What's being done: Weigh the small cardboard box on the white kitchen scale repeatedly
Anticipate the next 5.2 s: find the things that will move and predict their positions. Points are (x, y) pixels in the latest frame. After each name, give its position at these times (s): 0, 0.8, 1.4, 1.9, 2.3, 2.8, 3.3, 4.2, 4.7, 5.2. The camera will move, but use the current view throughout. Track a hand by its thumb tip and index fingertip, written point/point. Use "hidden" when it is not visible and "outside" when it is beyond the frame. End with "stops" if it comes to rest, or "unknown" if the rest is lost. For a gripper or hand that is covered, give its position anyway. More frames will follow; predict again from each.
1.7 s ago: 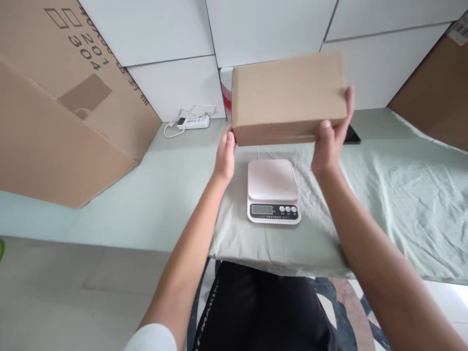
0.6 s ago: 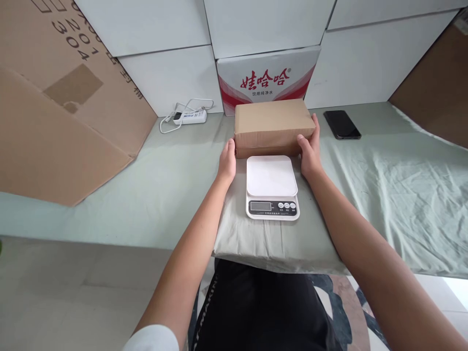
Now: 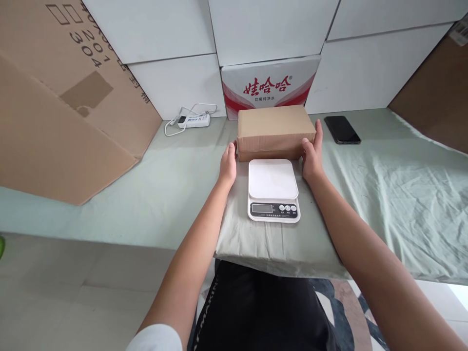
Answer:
small brown cardboard box: (275, 132) (275, 131) (277, 124) (280, 154) (284, 157) (284, 157) (284, 157) (275, 132) (275, 132) (277, 126)
left hand: (229, 139)/(238, 138) (235, 138)/(245, 140) (239, 138)/(242, 132) (225, 184)/(234, 164) (230, 184)/(237, 164) (230, 185)/(237, 164) (228, 183)/(236, 164) (233, 136)/(243, 138) (233, 138)/(240, 139) (233, 136)/(243, 133)
right hand: (300, 142)/(313, 117) (297, 142)/(298, 128) (298, 144)/(310, 114) (305, 187)/(339, 149) (312, 180)/(333, 146) (312, 182)/(331, 149) (336, 174)/(328, 148) (303, 137)/(307, 121) (302, 137)/(309, 117) (309, 136)/(315, 112)

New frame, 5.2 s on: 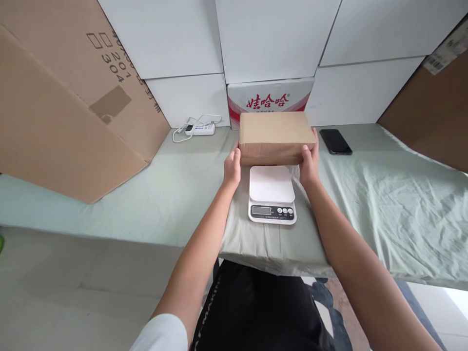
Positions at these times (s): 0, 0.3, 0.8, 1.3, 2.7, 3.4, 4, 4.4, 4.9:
small brown cardboard box: (276, 137) (285, 151) (285, 166) (278, 133) (279, 139) (284, 162) (283, 164) (289, 149) (274, 139)
left hand: (237, 145)/(246, 143) (229, 175)/(241, 160) (228, 185)/(235, 166) (239, 142)/(249, 141) (241, 147)/(249, 147) (231, 182)/(244, 170) (228, 181)/(240, 168) (220, 164)/(241, 157) (235, 143)/(246, 144)
right hand: (304, 147)/(310, 126) (320, 178)/(337, 139) (322, 188)/(334, 157) (303, 148)/(315, 122) (299, 152)/(313, 128) (311, 189)/(330, 155) (314, 188)/(329, 156) (326, 175)/(341, 137) (290, 155)/(306, 130)

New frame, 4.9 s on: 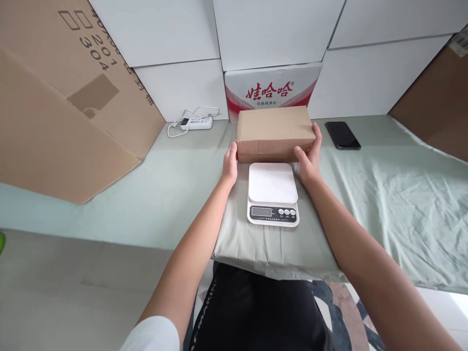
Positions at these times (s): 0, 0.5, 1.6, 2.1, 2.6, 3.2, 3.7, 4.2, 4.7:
small brown cardboard box: (275, 134) (274, 137) (283, 161) (285, 162) (288, 144) (274, 139) (274, 139) (274, 138) (280, 118)
left hand: (233, 138)/(245, 139) (224, 139)/(233, 138) (231, 187)/(242, 170) (231, 188)/(238, 167) (222, 168)/(239, 155) (237, 146)/(244, 147) (237, 147)/(245, 145) unknown
right hand: (292, 151)/(310, 123) (303, 150)/(317, 127) (312, 193)/(331, 153) (323, 189)/(334, 153) (338, 178)/(349, 133) (303, 153)/(311, 128) (304, 152)/(314, 129) (303, 148)/(309, 129) (310, 169)/(336, 116)

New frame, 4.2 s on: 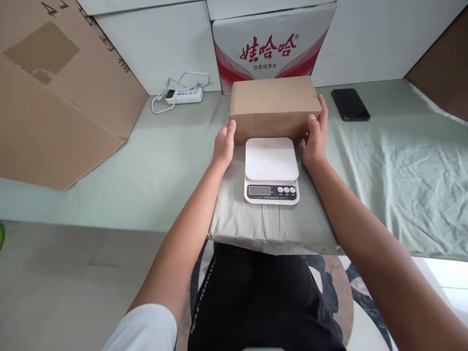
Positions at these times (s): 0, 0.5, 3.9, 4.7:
small brown cardboard box: (274, 109) (282, 74) (278, 103) (290, 130)
right hand: (308, 118)/(315, 95) (317, 137)/(354, 65) (307, 123)/(316, 93) (318, 166)/(349, 120)

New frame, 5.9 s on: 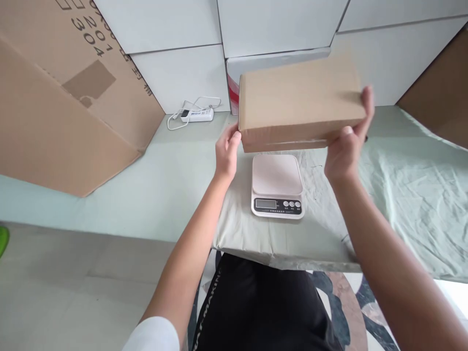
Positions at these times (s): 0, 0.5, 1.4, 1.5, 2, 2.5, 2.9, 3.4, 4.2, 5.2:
small brown cardboard box: (301, 103) (287, 120) (285, 128) (285, 128) (283, 129) (283, 128) (283, 129) (283, 129) (294, 151) (293, 153)
left hand: (239, 127)/(247, 119) (243, 135)/(246, 128) (248, 138)/(250, 135) (248, 138)/(250, 135) (249, 141)/(250, 135) (250, 141)/(252, 135) (250, 141)/(251, 132) (251, 141)/(255, 135) (244, 177)/(247, 156) (240, 176)/(243, 160)
right hand: (342, 138)/(365, 89) (318, 139)/(328, 103) (311, 142)/(319, 118) (309, 141)/(320, 118) (309, 141)/(320, 119) (308, 142)/(321, 119) (308, 142)/(321, 119) (309, 142)/(320, 118) (326, 181)/(353, 147) (324, 180)/(350, 145)

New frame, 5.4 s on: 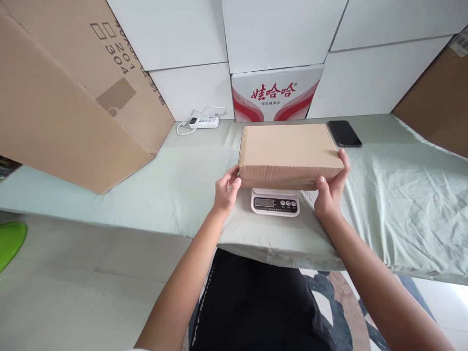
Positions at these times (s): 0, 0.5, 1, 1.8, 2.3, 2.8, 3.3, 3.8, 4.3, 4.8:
small brown cardboard box: (290, 156) (289, 157) (289, 157) (299, 111) (281, 133) stops
left hand: (240, 176)/(243, 163) (236, 175)/(236, 157) (234, 175)/(236, 159) (238, 138)/(251, 133) (241, 139)/(251, 138) (242, 139)/(251, 139) (229, 137)/(238, 135) (239, 140)/(249, 140) (240, 140)/(247, 139) (242, 140)/(250, 141)
right hand: (315, 181)/(336, 150) (325, 180)/(340, 149) (338, 176)/(348, 151) (321, 145)/(346, 107) (302, 144)/(313, 124) (300, 144)/(313, 123) (311, 145)/(315, 128) (301, 148)/(304, 134) (302, 148)/(310, 128) (300, 149)/(304, 133)

